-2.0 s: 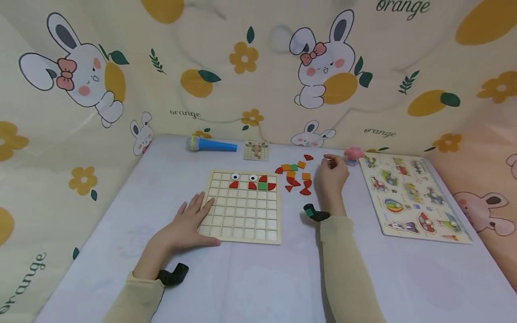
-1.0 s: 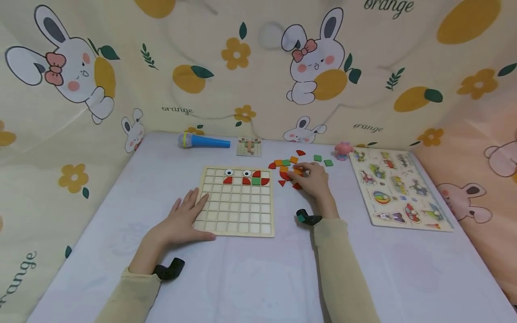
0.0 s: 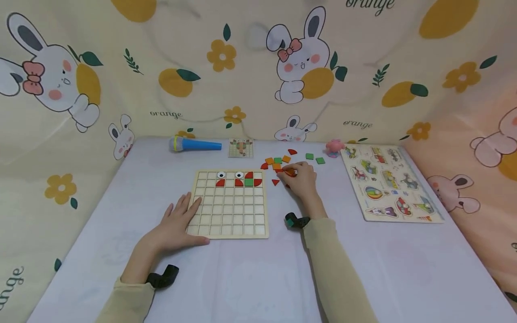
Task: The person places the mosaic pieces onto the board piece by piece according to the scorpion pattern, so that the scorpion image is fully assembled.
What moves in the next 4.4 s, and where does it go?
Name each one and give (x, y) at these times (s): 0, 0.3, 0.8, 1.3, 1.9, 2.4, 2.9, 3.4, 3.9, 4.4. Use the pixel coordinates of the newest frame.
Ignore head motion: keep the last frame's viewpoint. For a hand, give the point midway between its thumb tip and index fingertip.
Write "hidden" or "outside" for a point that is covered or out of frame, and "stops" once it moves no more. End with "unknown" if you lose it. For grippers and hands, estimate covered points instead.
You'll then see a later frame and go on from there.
red quarter-circle mosaic piece: (279, 171) (278, 169) (278, 168) (276, 167) (272, 162) (251, 165) (224, 171) (212, 176) stops
right hand: (285, 171) (284, 170) (284, 169) (281, 167) (278, 162) (256, 164) (230, 169) (217, 172) stops

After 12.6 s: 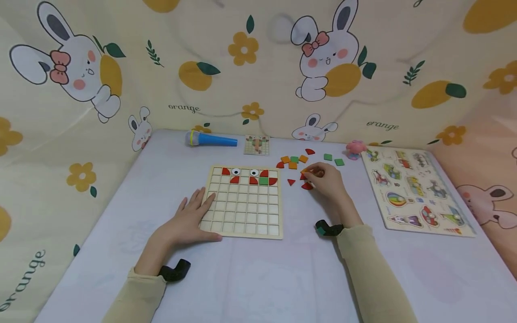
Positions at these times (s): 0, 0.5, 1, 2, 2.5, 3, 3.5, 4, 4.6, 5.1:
green square mosaic piece: (328, 157) (328, 157) (328, 157) (309, 151) (226, 176) stops
right hand: (310, 172) (309, 174) (329, 165) (313, 153) (233, 176) (232, 179) (232, 178) (237, 173) (312, 155) (301, 165)

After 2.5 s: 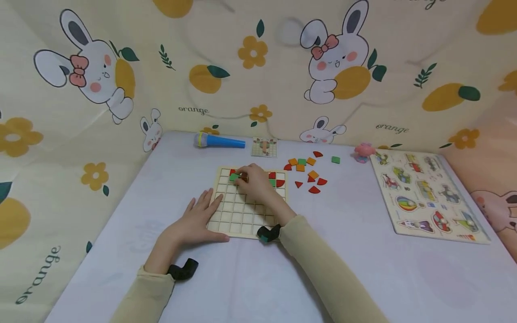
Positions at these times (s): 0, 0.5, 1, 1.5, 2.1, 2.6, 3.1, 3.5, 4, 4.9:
right hand: (240, 178) (240, 180) (239, 179) (244, 175) (320, 157) (308, 167) (305, 168) (299, 170) (303, 169) (304, 161)

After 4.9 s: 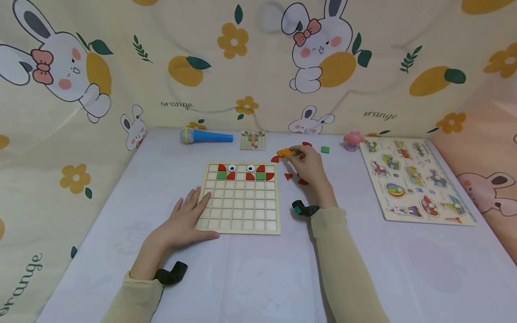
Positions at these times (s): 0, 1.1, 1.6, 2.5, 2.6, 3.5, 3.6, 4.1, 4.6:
orange square mosaic piece: (287, 153) (300, 152) hidden hidden hidden (295, 161) stops
green square mosaic piece: (291, 153) (291, 153) (291, 153) (288, 153) (288, 152) (215, 205) (216, 206) (220, 191) (222, 186)
right hand: (293, 153) (299, 151) (298, 153) (296, 154) (295, 152) (222, 205) (223, 206) (227, 191) (228, 185)

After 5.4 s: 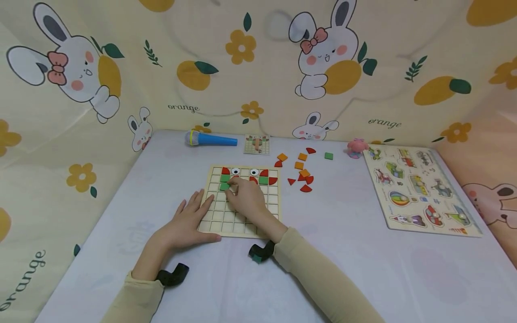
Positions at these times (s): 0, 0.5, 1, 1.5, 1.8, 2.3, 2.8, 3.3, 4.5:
green square mosaic piece: (225, 187) (226, 187) (235, 185) stops
right hand: (231, 187) (232, 187) (242, 185) (240, 188) (235, 181) (231, 183) (236, 180) (307, 168) (312, 182)

